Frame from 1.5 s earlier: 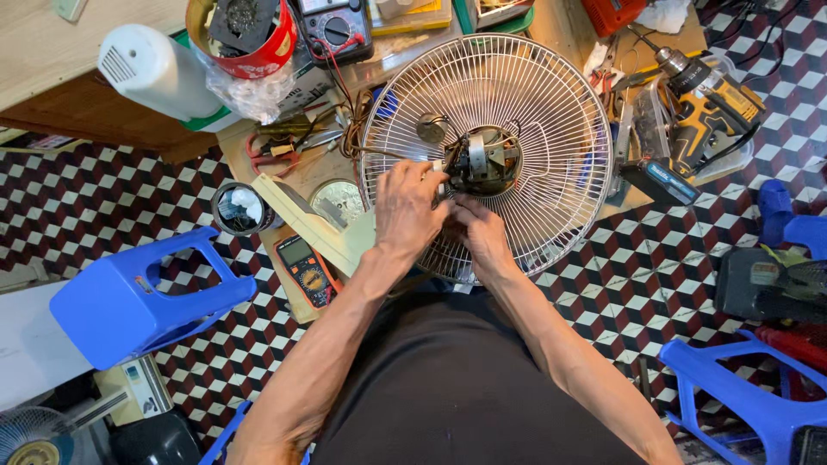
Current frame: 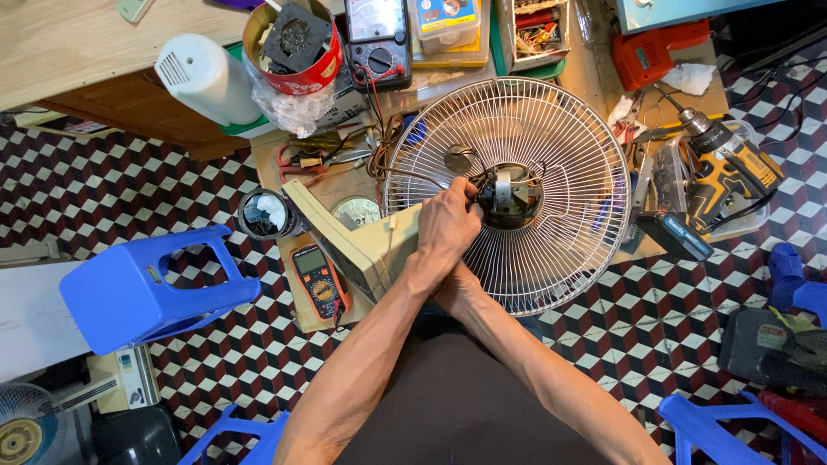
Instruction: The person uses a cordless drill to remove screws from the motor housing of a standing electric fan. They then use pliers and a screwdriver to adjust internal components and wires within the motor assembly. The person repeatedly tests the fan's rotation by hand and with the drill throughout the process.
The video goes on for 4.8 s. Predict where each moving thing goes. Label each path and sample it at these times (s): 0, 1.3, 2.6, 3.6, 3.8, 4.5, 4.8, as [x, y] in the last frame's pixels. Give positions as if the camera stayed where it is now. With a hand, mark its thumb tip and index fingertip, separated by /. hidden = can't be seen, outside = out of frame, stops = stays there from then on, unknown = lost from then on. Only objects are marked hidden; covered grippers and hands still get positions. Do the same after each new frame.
cream electric fan with white wire cage: [504, 198] [505, 185] [514, 178] [574, 182] [566, 181] [560, 165] [551, 168]
cutting pliers with orange-brown handles: hidden hidden [622, 160] [622, 160] [622, 160] [612, 151] [608, 147]
left hand: [475, 207]/[470, 191] [534, 161]/[531, 136] [601, 90]/[595, 94] [565, 125]/[554, 122] [552, 137]/[544, 133] [537, 161]/[525, 153] [530, 154]/[520, 152]
right hand: [445, 241]/[422, 237] [548, 150]/[537, 151] [730, 25]/[711, 24] [593, 200]/[580, 192] [582, 210]/[582, 197] [555, 159]/[562, 165] [570, 155]/[578, 162]

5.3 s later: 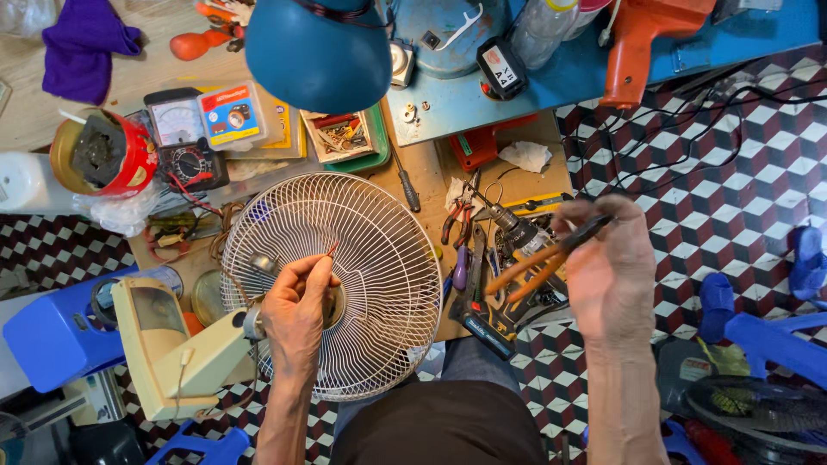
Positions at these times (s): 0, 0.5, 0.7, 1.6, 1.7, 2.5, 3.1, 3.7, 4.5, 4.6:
cream electric fan with white wire cage: [329, 294] [301, 315] [298, 317] [296, 313] [291, 310] [279, 303] stops
cutting pliers with orange-brown handles: [549, 257] [402, 317] [327, 335] [363, 298] [364, 297] [376, 265] [381, 266] [378, 267] [403, 256] [405, 257]
left hand: [321, 265]/[327, 259] [323, 269]/[334, 259] [313, 274]/[331, 267] [316, 270]/[323, 260] [322, 269]/[330, 255] [333, 259]/[337, 255] [342, 264]/[345, 257] [344, 265]/[350, 259] [354, 260]/[362, 255] [354, 261]/[362, 256]
right hand: [589, 236]/[586, 226] [393, 334]/[394, 349] [354, 354]/[360, 376] [363, 310]/[383, 310] [361, 310]/[366, 301] [380, 275]/[377, 247] [375, 275]/[386, 258] [372, 276]/[390, 276] [388, 264]/[412, 278] [393, 265]/[420, 272]

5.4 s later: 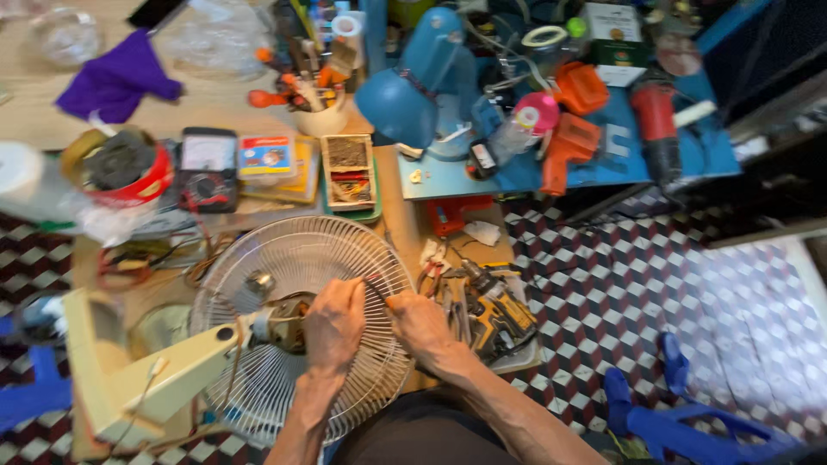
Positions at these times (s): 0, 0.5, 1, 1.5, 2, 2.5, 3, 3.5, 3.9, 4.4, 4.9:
cream electric fan with white wire cage: [297, 323] [280, 315] [284, 312] [258, 316] [286, 319] [300, 328] [248, 412] outside outside outside outside
small round metal oscillation motor: [260, 282] [260, 282] [260, 282] [260, 282] [267, 282] [281, 289] [199, 376] outside outside outside outside
cutting pliers with orange-brown handles: [382, 296] [382, 278] [399, 275] [417, 263] [420, 291] stops
left hand: [359, 287]/[359, 287] [356, 270]/[357, 267] [369, 274]/[367, 273] [232, 331]/[212, 310] [254, 362]/[243, 319] [262, 360]/[257, 321] outside/[188, 414] outside outside outside outside
right hand: [389, 311]/[395, 313] [378, 294]/[379, 287] [390, 285]/[400, 296] [405, 266]/[423, 256] [395, 310]/[419, 298] [429, 311]/[413, 320] [419, 368]/[399, 361] outside outside [296, 389]/[292, 385] [226, 321]/[214, 309]

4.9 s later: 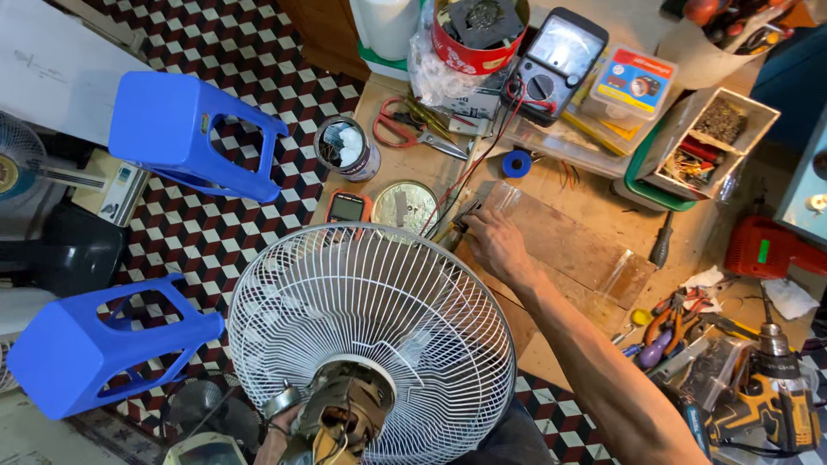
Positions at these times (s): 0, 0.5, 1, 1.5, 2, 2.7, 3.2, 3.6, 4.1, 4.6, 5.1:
cream electric fan with white wire cage: [362, 368] [357, 345] [481, 310] [544, 269] [545, 268] [562, 285] [614, 305] [603, 295] [559, 274] [550, 271] [555, 282]
small round metal oscillation motor: [280, 404] [271, 384] [401, 291] [482, 238] [487, 236] [495, 246] [531, 266] [513, 257] [494, 247] [482, 246] [475, 251]
yellow-handled wire stripper: [459, 226] [465, 236] [694, 370] [679, 429] [796, 402] [768, 384] [695, 335] [697, 330] [696, 232] [697, 259] [613, 310]
left hand: [312, 422]/[304, 385] [315, 404]/[307, 360] [405, 358]/[405, 302] [485, 293]/[476, 253] [495, 285]/[487, 240] [621, 245]/[605, 241] [701, 280]/[694, 265] [664, 191]/[656, 187] [524, 173]/[517, 152] [487, 256]/[480, 237] [475, 259]/[465, 242]
right hand: [467, 236]/[460, 218] [472, 250]/[463, 233] [727, 367]/[709, 358] [710, 437]/[715, 405] outside [745, 394]/[704, 354] [687, 337]/[657, 321] [656, 325]/[650, 314] [642, 237]/[648, 237] [661, 256]/[664, 256] [588, 317]/[630, 301]

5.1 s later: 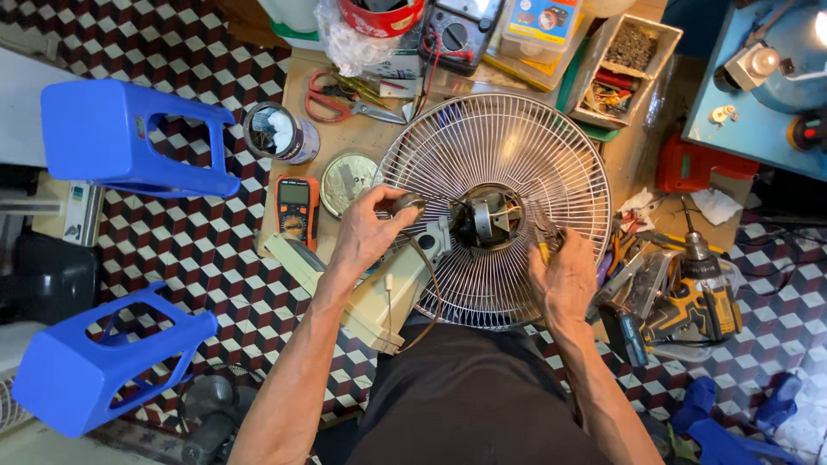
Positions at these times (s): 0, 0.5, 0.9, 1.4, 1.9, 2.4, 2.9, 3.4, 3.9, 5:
small round metal oscillation motor: [407, 205] [411, 238] [419, 259] [425, 247] [440, 222] [423, 200] [429, 202] [412, 214] stops
cutting pliers with orange-brown handles: [620, 245] [620, 245] [620, 245] [620, 245] [611, 231] [620, 221] [627, 323] [477, 284] [489, 273] [445, 246]
left hand: [412, 213]/[402, 199] [403, 225]/[416, 214] [411, 230]/[418, 238] [409, 221]/[415, 221] [434, 202]/[426, 201] [423, 180]/[414, 182] [439, 184]/[440, 190] [411, 195]/[429, 201] [422, 228]/[424, 213] [430, 221]/[426, 211]
right hand: [529, 248]/[563, 226] [665, 377]/[690, 372] [650, 300]/[653, 293] [583, 244]/[606, 235] [581, 223]/[604, 221] [598, 214]/[604, 220] [631, 289]/[593, 289] [451, 299]/[438, 300] [474, 289]/[473, 288] [443, 255]/[441, 264]

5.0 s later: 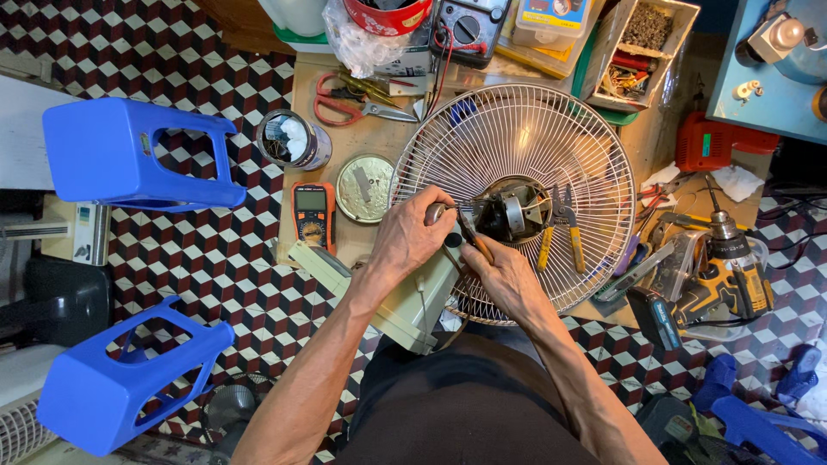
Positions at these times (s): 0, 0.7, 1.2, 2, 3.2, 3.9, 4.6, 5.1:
small round metal oscillation motor: [435, 213] [437, 213] [438, 211] [406, 203] [687, 268] [682, 240] [772, 294] outside
cutting pliers with orange-brown handles: [474, 238] [474, 234] [474, 232] [478, 243] [622, 251] stops
crumpled white tissue: [737, 182] [737, 182] [737, 182] [737, 182] [756, 185] [782, 230] outside outside
left hand: [454, 214]/[448, 204] [451, 212]/[446, 206] [452, 209]/[445, 200] [425, 194]/[418, 187] [717, 289]/[675, 246] [661, 226]/[697, 245] [762, 275]/[781, 308] outside
right hand: [467, 247]/[464, 256] [462, 239]/[460, 245] [464, 241]/[462, 246] [467, 250]/[480, 264] [749, 209]/[757, 198] [780, 230]/[780, 226] [818, 407]/[816, 398] outside

